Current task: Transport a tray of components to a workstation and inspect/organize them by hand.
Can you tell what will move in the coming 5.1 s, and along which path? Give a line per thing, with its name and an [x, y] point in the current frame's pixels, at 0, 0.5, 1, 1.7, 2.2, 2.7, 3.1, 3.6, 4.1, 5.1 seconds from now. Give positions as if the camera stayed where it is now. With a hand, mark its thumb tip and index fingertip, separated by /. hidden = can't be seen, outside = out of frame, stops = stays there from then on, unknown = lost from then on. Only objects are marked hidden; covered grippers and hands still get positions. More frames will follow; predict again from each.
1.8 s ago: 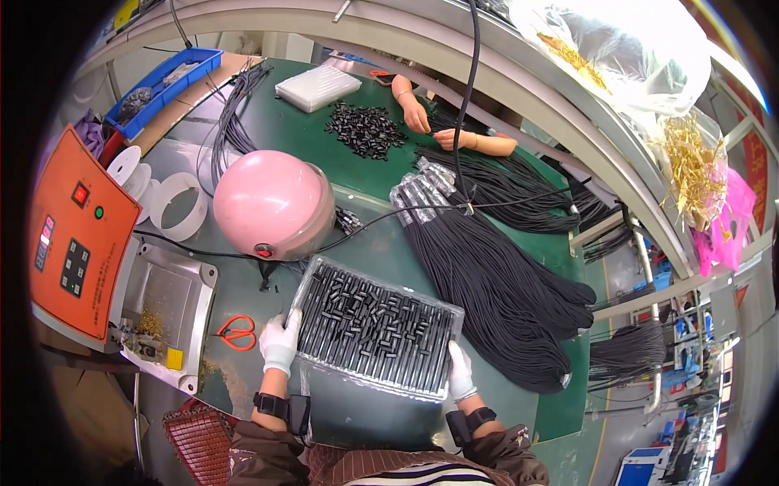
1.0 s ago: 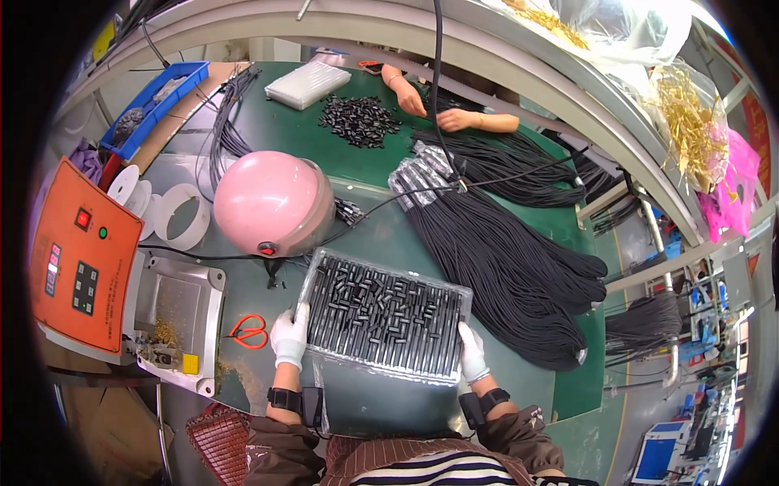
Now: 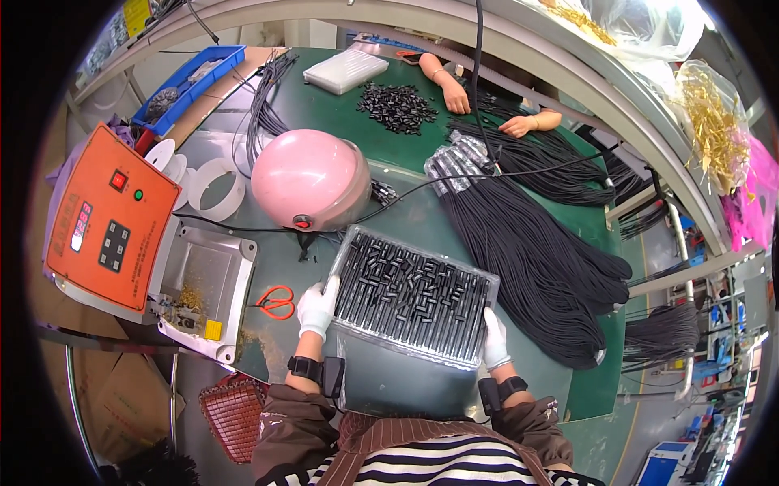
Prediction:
left hand: [336, 277]/[325, 288] [338, 280]/[328, 292] [341, 286]/[337, 290] [344, 297]/[330, 302] [350, 296]/[333, 299] unknown
right hand: [489, 310]/[478, 312] [490, 311]/[478, 311] [483, 314]/[474, 308] [485, 321]/[477, 315] [493, 316]/[480, 315] [493, 314]/[479, 312] [493, 314]/[479, 312] [493, 313]/[480, 312] [495, 314]/[481, 314] [360, 352]/[334, 330]

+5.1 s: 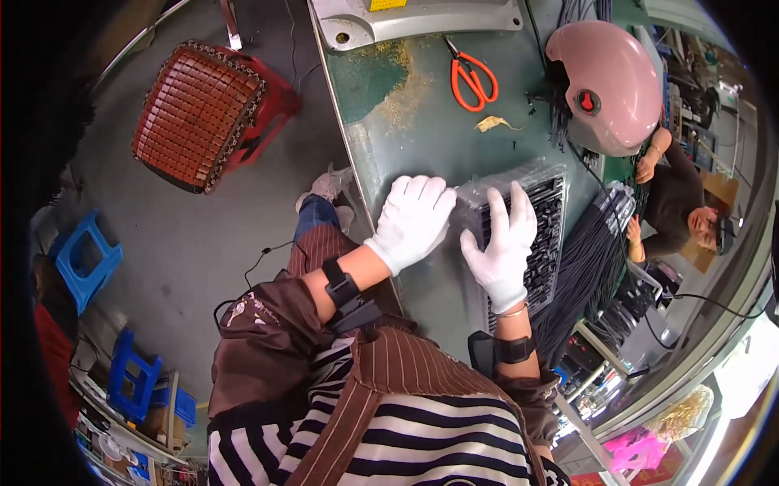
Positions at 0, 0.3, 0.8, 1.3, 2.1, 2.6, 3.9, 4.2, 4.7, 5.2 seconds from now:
left hand: [448, 225]/[449, 193] [445, 233]/[443, 213] [443, 198]/[440, 191] [441, 192]/[442, 182] [451, 178]/[451, 170] [453, 179]/[451, 171] [458, 180]/[458, 175] [460, 176]/[460, 171] stops
right hand: [470, 233]/[489, 195] [476, 233]/[497, 193] [474, 239]/[495, 205] [478, 240]/[481, 207] [482, 239]/[481, 219] [483, 241]/[476, 225] [480, 241]/[476, 228] [481, 236]/[480, 227] [474, 238]/[477, 226] [469, 238]/[474, 224]

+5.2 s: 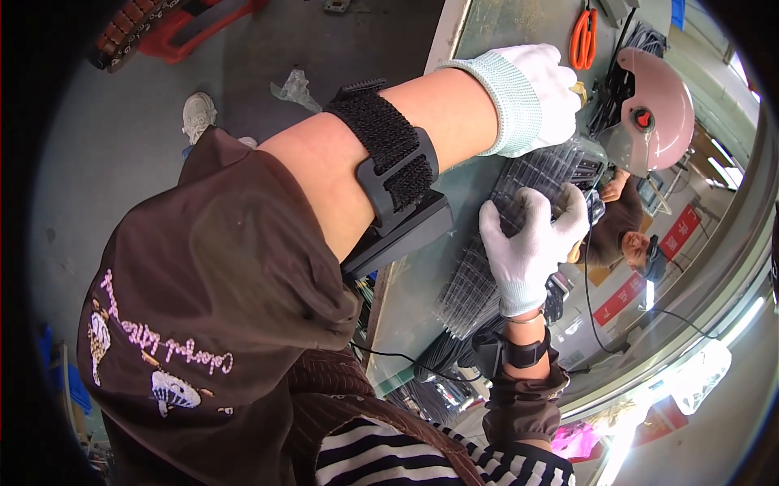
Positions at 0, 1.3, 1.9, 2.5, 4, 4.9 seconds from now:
left hand: [530, 124]/[528, 120] [492, 112]/[494, 99] [499, 195]/[533, 168] [469, 257]/[498, 246] [498, 249]/[529, 240] [491, 238]/[525, 226]
right hand: [501, 208]/[525, 192] [450, 328]/[469, 323] [453, 296]/[447, 294] [470, 292]/[461, 289] [473, 306]/[472, 299] [460, 293]/[453, 288]

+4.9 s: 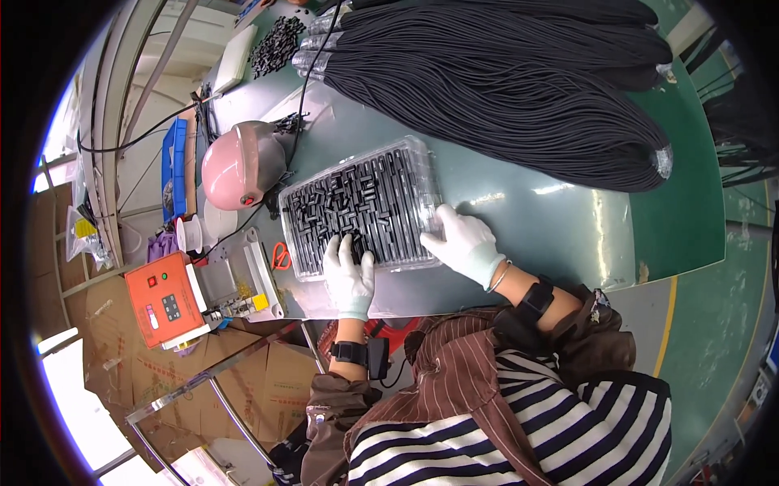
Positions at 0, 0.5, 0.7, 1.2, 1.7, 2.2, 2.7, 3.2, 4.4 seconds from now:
left hand: [366, 253]/[345, 236] [391, 242]/[372, 219] [393, 223]/[383, 208] [385, 222]/[366, 205] [289, 233]/[285, 234] [294, 233]/[288, 235] [301, 230]/[299, 230] [332, 291]/[349, 291] [308, 273]/[314, 270]
right hand: [429, 235]/[443, 221] [432, 234]/[448, 227] [431, 233]/[450, 227] [431, 221]/[446, 209] [410, 207]/[422, 194] [406, 208]/[416, 200] [438, 211]/[440, 190] stops

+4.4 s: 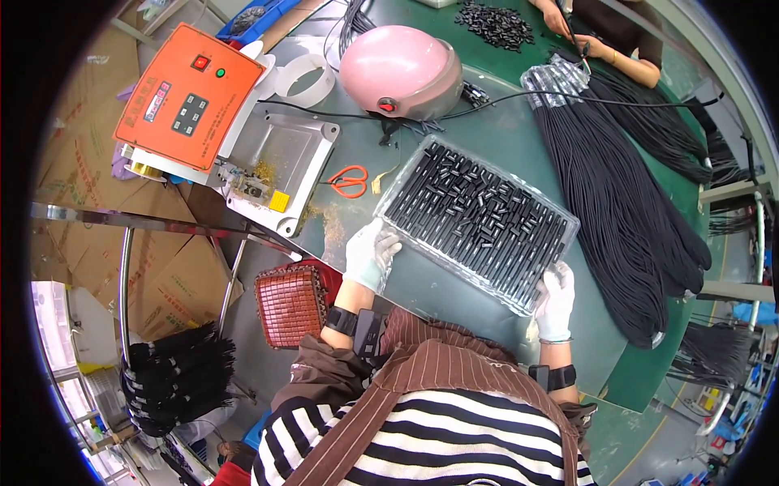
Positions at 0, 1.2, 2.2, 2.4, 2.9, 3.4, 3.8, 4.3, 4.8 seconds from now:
clear plastic tray with loose black components: [476, 221] [478, 221] [482, 224] [491, 236] [562, 333] [561, 342] [569, 334] [566, 322] [579, 331]
left hand: [376, 219]/[382, 221] [420, 163]/[422, 164] [417, 155]/[420, 141] [428, 173]/[429, 154] [543, 280]/[542, 251] [550, 313]/[543, 278] [544, 330]/[544, 295] [489, 296]/[490, 279] [346, 235]/[323, 226]
right hand: [549, 275]/[553, 261] [551, 276]/[557, 261] [553, 280]/[559, 265] [568, 300]/[573, 284] [597, 388]/[602, 375] [595, 389]/[598, 379] [599, 378]/[602, 370] [604, 369]/[608, 367] [584, 347]/[586, 338]

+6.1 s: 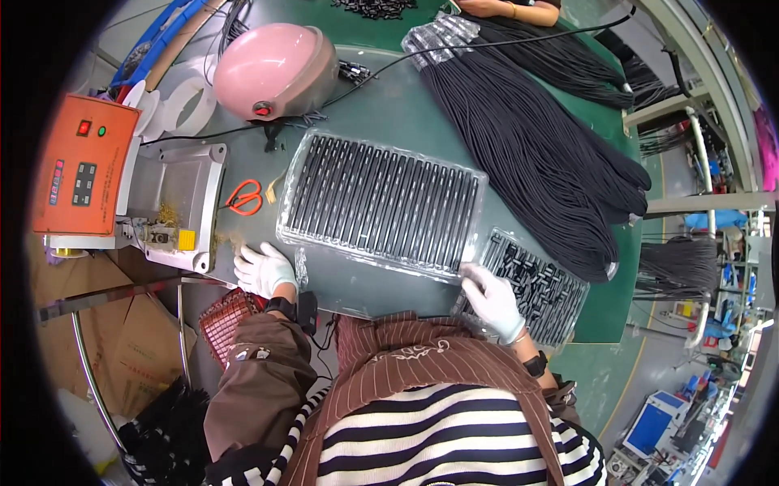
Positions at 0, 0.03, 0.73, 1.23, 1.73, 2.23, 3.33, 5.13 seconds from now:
right hand: [466, 283]/[462, 269] [467, 281]/[463, 267] [458, 273]/[457, 259] [444, 267]/[442, 258] [431, 270]/[430, 260] [420, 272]/[418, 257] [393, 268]/[390, 249] [352, 258]/[352, 235]

